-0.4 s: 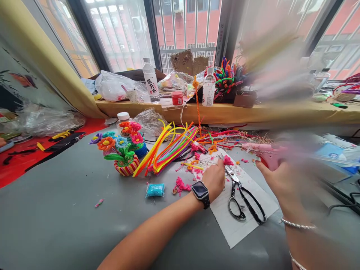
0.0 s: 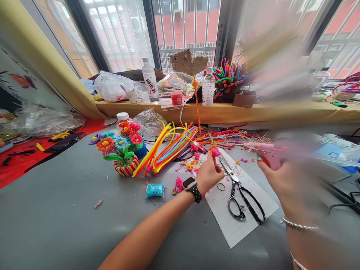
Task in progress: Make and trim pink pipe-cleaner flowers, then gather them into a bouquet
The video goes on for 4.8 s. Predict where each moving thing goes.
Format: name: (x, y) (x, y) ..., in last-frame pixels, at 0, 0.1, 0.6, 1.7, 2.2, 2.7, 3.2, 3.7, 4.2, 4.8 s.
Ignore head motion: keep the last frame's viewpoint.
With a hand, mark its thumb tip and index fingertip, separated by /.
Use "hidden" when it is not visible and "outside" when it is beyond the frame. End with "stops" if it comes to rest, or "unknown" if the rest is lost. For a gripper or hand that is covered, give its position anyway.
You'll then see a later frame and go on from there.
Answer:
pink pipe-cleaner flower with stem: (215, 153) (204, 149) (175, 141) (173, 144) (171, 142) (171, 141) (181, 149) (183, 151) (183, 152) (178, 154)
pink hot glue gun: (269, 154) (269, 154) (261, 152) (250, 155) (251, 154) (252, 155) (251, 154) (249, 155) (245, 158) (244, 158)
left hand: (220, 173)/(218, 165) (218, 167)/(212, 158) (193, 155)/(186, 152) (189, 158)/(183, 155) (190, 153)/(189, 151) (192, 154)/(178, 154) (191, 152)/(191, 152) (193, 154)/(194, 152) stops
right hand: (258, 160)/(270, 164) (258, 160)/(271, 163) (250, 161)/(264, 166) (239, 162)/(252, 170) (242, 162)/(251, 165) (239, 163)/(250, 170) (238, 163)/(250, 170) (237, 163)/(249, 170) (229, 166)/(242, 171) (229, 166)/(241, 172)

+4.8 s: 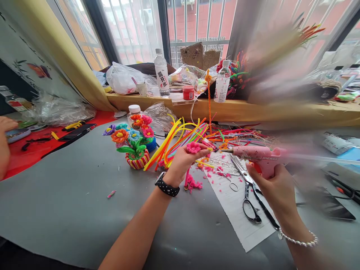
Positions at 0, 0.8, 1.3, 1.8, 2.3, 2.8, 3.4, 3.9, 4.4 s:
pink pipe-cleaner flower with stem: (193, 149) (195, 150) (195, 150) (196, 150) (194, 149) (170, 138) (175, 140) (184, 144) (189, 148)
pink hot glue gun: (263, 157) (261, 159) (260, 159) (260, 159) (259, 159) (275, 157) (274, 154) (269, 158) hidden
left hand: (211, 151)/(209, 151) (214, 153)/(211, 153) (214, 154)/(213, 154) (215, 154)/(213, 154) (213, 153)/(211, 153) (187, 135)/(186, 134) (193, 137)/(191, 136) (201, 144)/(201, 143) (205, 147)/(206, 147)
right hand: (246, 165)/(258, 172) (247, 169)/(251, 168) (247, 170)/(254, 175) (246, 170)/(257, 178) (245, 170)/(252, 174) (265, 157)/(272, 165) (278, 164)/(273, 161) (270, 165)/(269, 167) (264, 157)/(266, 152)

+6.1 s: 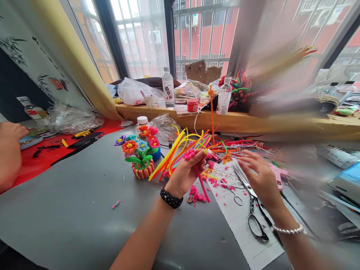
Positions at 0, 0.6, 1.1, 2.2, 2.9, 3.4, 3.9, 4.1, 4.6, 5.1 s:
pink pipe-cleaner flower with stem: (190, 156) (189, 158) (191, 158) (197, 163) (193, 160) (193, 160) (194, 160) (194, 160) (200, 164) (201, 165)
small yellow pipe-cleaner flower center: (205, 151) (207, 153) (208, 156) (214, 166) (209, 161) (208, 160) (211, 161) (212, 162) (218, 170) (219, 171)
left hand: (202, 153)/(203, 154) (204, 155)/(205, 155) (205, 157)/(206, 157) (213, 165)/(212, 170) (207, 162)/(205, 168) (207, 160)/(204, 165) (209, 161)/(207, 168) (211, 162)/(208, 169) (217, 170)/(216, 174) (218, 170)/(216, 176)
right hand: (240, 164)/(238, 159) (226, 164)/(224, 168) unknown

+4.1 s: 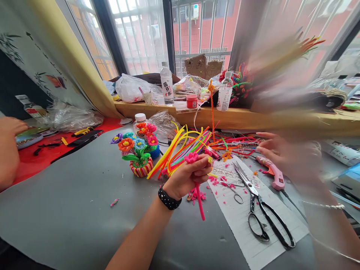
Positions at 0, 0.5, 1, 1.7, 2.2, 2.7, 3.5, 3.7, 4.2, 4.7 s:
pink pipe-cleaner flower with stem: (192, 158) (198, 162) (199, 164) (197, 161) (196, 162) (202, 161) (220, 165) (221, 167) (223, 169) (223, 169)
small yellow pipe-cleaner flower center: (210, 160) (217, 169) (217, 170) (215, 161) (216, 157) (223, 152) (234, 159) (229, 166) (227, 169) (227, 170)
left hand: (209, 160)/(207, 167) (215, 168)/(215, 173) (217, 169)/(214, 174) (215, 163)/(216, 166) (216, 161)/(217, 167) (216, 165)/(207, 169) (218, 167)/(221, 176) (218, 168)/(220, 176) stops
right hand: (259, 144)/(258, 144) (221, 169)/(217, 166) (221, 170)/(216, 167) (219, 165)/(218, 164) (222, 159)/(220, 156) (226, 154)/(231, 148) (242, 160)/(238, 158) (237, 165)/(235, 159) (238, 169)/(234, 166) (236, 169)/(231, 169)

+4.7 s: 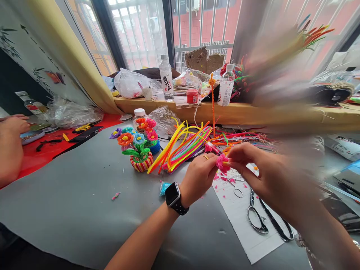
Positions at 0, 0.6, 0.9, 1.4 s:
right hand: (235, 162)/(231, 163) (235, 162)/(231, 164) (238, 156)/(235, 156) (231, 160)/(231, 163)

